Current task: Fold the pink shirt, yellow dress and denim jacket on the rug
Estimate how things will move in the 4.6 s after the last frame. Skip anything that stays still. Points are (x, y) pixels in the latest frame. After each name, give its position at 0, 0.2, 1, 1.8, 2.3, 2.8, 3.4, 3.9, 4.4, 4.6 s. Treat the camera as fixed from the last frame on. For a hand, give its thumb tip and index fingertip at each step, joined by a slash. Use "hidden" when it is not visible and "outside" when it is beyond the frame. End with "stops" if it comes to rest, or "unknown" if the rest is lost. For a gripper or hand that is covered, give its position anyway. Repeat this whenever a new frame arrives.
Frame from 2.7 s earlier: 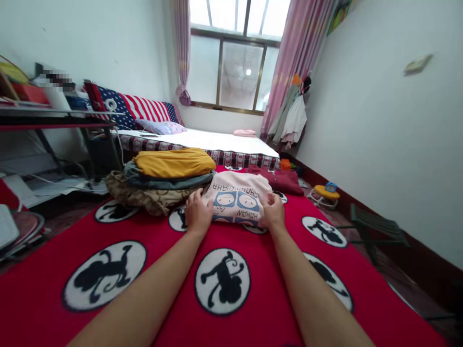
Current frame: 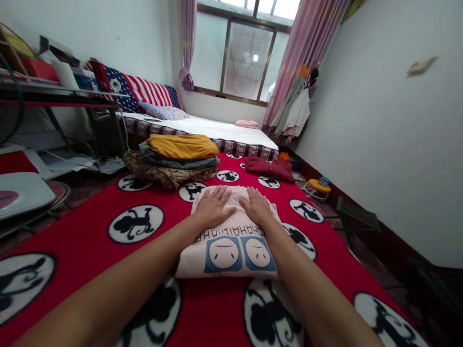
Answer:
pink printed shirt: (233, 229) (233, 231) (263, 139) (243, 193) (241, 189) (243, 188) (245, 189) (238, 192) (237, 197) (237, 196)
left hand: (240, 208)/(236, 192) (226, 199)/(217, 188) (224, 135)/(223, 119) (219, 204)/(222, 206) (241, 210)/(248, 200) (238, 197)/(244, 197) (259, 192)/(254, 194) (267, 222)/(267, 201) stops
right hand: (241, 196)/(245, 185) (252, 195)/(260, 192) unknown

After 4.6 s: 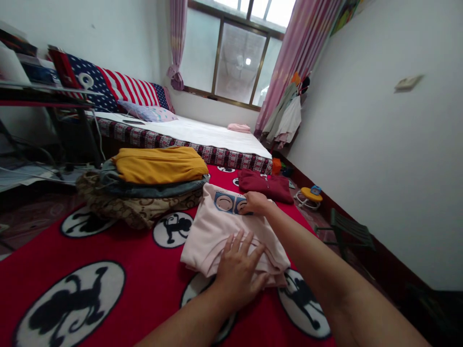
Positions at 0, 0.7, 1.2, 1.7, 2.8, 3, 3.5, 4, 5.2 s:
pink printed shirt: (230, 229) (258, 196) (271, 180) stops
yellow dress: (160, 165) (160, 165) (160, 165) (160, 165) (169, 165) (169, 164) (181, 170) (203, 307) (207, 302)
left hand: (269, 276)/(266, 246) (264, 276)/(280, 267) (263, 276)/(272, 264) (261, 273)/(272, 265) (151, 167)/(136, 150) (150, 171)/(139, 161) (178, 172)/(174, 167) (233, 268)/(234, 251) (240, 321)/(259, 333)

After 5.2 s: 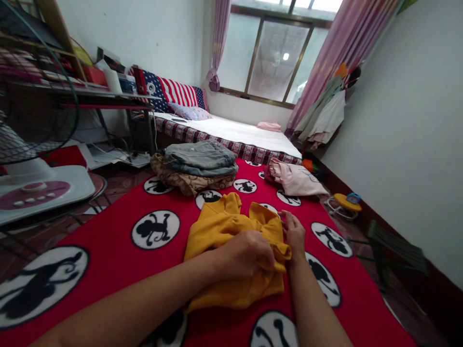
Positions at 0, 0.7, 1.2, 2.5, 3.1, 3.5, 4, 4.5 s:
yellow dress: (233, 251) (236, 266) (255, 244) (258, 253) (260, 250) (253, 242) (256, 245) (259, 246)
left hand: (257, 262)/(271, 270) (224, 239)/(217, 209) (244, 202)/(246, 183) (256, 252)/(259, 236) (223, 193)/(222, 196) (164, 177)/(160, 183) (232, 273)/(257, 280) (211, 238)/(208, 241)
right hand: (287, 212)/(281, 212) (267, 220)/(259, 226) (279, 213)/(284, 204) (260, 226)/(264, 219) (317, 226)/(322, 221) (268, 233)/(270, 236) (263, 240)/(268, 243) (295, 246)/(297, 243)

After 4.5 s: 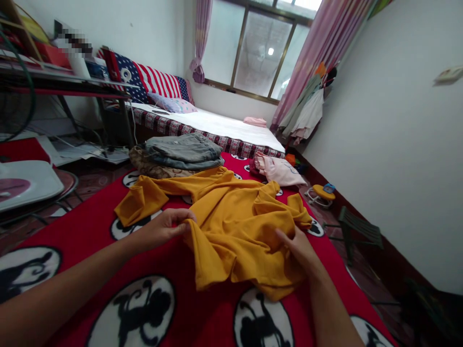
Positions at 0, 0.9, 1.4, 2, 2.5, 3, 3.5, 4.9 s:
yellow dress: (242, 231) (230, 258) (233, 253) (233, 251) (234, 240) (234, 245) (235, 253) (242, 255)
left hand: (196, 227)/(193, 230) (217, 192)/(215, 176) (214, 189)/(210, 179) (208, 182)/(206, 181) (220, 172)/(221, 165) (223, 189)/(225, 180) (215, 215)/(218, 202) (227, 130)/(228, 118)
right hand: (275, 230)/(278, 227) (281, 210)/(282, 204) (315, 216)/(322, 214) (269, 204)/(279, 199) (269, 187)/(284, 179) (261, 195)/(267, 189) (262, 221)/(264, 209) (253, 206)/(253, 203)

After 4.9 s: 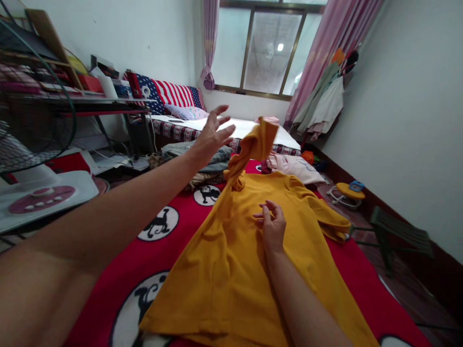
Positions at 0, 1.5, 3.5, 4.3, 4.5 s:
yellow dress: (253, 255) (272, 255) (269, 236) stops
left hand: (233, 130)/(233, 118) outside/(244, 340) (257, 219)/(252, 206) stops
right hand: (264, 206)/(265, 203) (258, 197)/(256, 194) (240, 182)/(244, 185) (256, 165)/(256, 160) (254, 174)/(258, 169)

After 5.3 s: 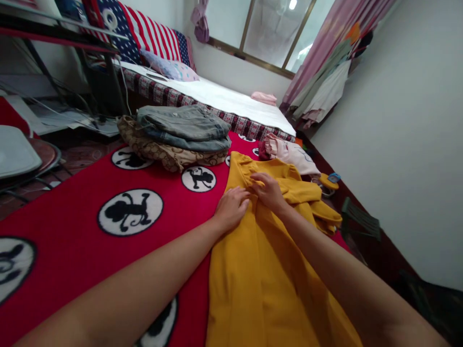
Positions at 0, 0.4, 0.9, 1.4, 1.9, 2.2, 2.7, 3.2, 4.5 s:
yellow dress: (268, 249) (273, 256) (277, 259) (278, 256) (274, 250) (275, 253) (279, 255) (277, 250) (274, 252)
left hand: (248, 201)/(252, 195) (238, 191)/(245, 186) (251, 199)/(254, 188) (257, 219)/(252, 198) (262, 229)/(256, 200) (265, 234)/(259, 204) (265, 222)/(257, 199) (266, 247)/(262, 210) (252, 198)/(253, 194)
right hand: (254, 185)/(248, 179) (255, 251)/(236, 246) (274, 257)/(250, 250) (275, 229)/(260, 224) (275, 182)/(270, 179) (270, 204)/(263, 188) (291, 296)/(266, 273) (299, 214)/(298, 207) (253, 224)/(256, 197)

